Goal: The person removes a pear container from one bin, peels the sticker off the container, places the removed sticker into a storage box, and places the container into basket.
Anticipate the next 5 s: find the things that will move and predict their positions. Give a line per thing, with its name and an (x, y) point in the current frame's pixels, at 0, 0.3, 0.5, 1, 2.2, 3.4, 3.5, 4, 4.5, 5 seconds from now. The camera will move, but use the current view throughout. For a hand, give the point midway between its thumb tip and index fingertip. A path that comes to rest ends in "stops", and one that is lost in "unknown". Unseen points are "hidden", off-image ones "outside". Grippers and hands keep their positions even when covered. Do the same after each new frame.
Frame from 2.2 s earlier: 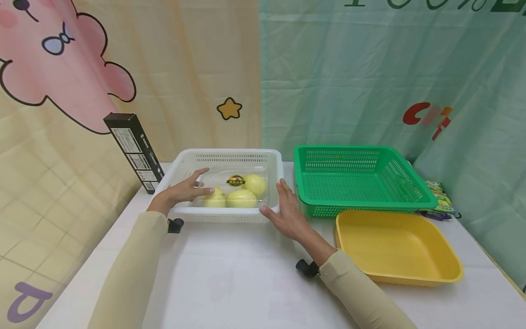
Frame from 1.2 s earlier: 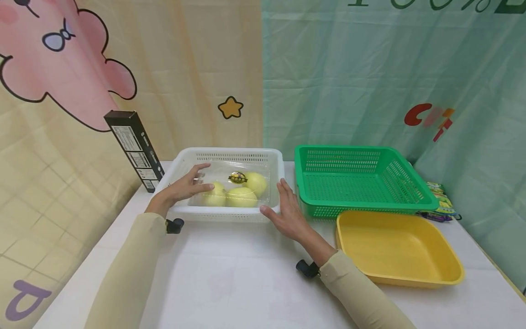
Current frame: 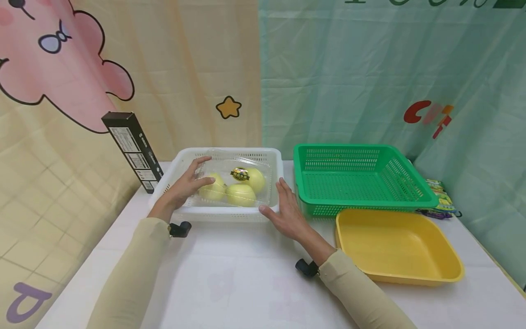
clear plastic container of pears: (233, 182) (234, 181) (234, 181) (228, 176) (212, 178) (214, 229) (213, 233) (218, 257) (233, 274) (241, 275)
round black and gold sticker: (240, 174) (241, 173) (241, 173) (235, 167) (214, 164) (216, 215) (214, 219) (220, 241) (235, 257) (243, 258)
left hand: (208, 168) (208, 166) (208, 165) (198, 158) (167, 163) (162, 216) (159, 221) (163, 244) (184, 254) (197, 254)

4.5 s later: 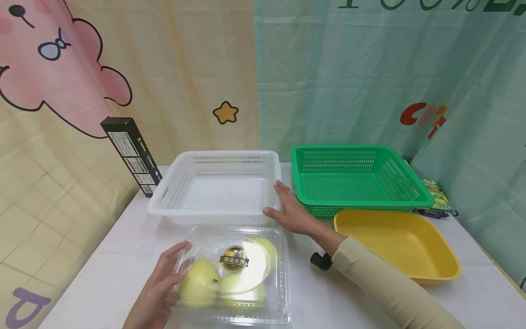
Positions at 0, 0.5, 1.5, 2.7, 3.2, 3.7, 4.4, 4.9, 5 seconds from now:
clear plastic container of pears: (232, 275) (240, 276) (256, 275) hidden (264, 275) stops
round black and gold sticker: (234, 259) (242, 259) (257, 260) (264, 260) stops
left hand: (183, 257) (196, 257) (213, 260) unknown

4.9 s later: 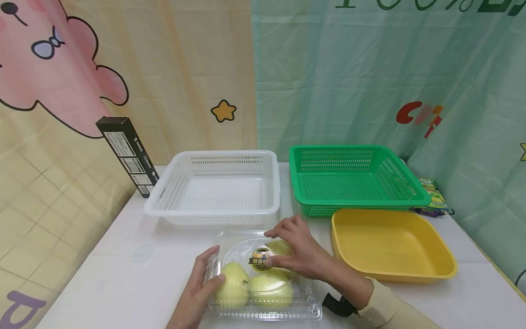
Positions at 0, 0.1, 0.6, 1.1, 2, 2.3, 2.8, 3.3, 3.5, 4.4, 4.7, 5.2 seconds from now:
round black and gold sticker: (262, 260) (262, 260) (262, 259) (261, 260) (261, 261) (261, 261) (262, 261) (262, 262) (263, 261) (284, 242) (301, 233) (330, 228)
right hand: (263, 252) (262, 254) (261, 258) (260, 263) (262, 265) (261, 266) (263, 269) (266, 270) (267, 269) (283, 247) (301, 239) (331, 235)

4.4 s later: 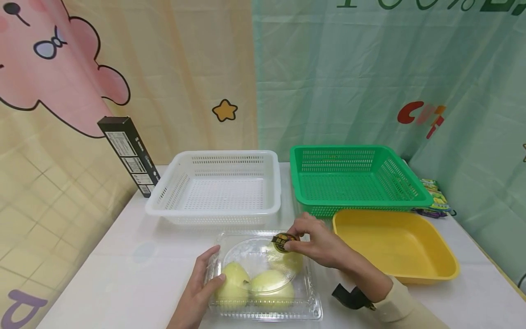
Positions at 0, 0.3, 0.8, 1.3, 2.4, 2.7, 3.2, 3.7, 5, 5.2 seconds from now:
round black and gold sticker: (284, 242) (301, 234) (331, 228) (355, 231) (372, 237) (371, 245) (371, 246) stops
right hand: (284, 248) (302, 240) (332, 235) (357, 236) (373, 244) (374, 249) (374, 253) (372, 254) (371, 241) (373, 240)

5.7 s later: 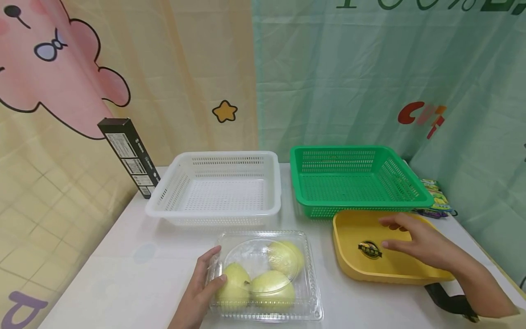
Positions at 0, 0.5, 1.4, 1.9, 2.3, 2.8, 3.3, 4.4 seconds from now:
right hand: (380, 233) (394, 218) (412, 186) (411, 182) (411, 184) stops

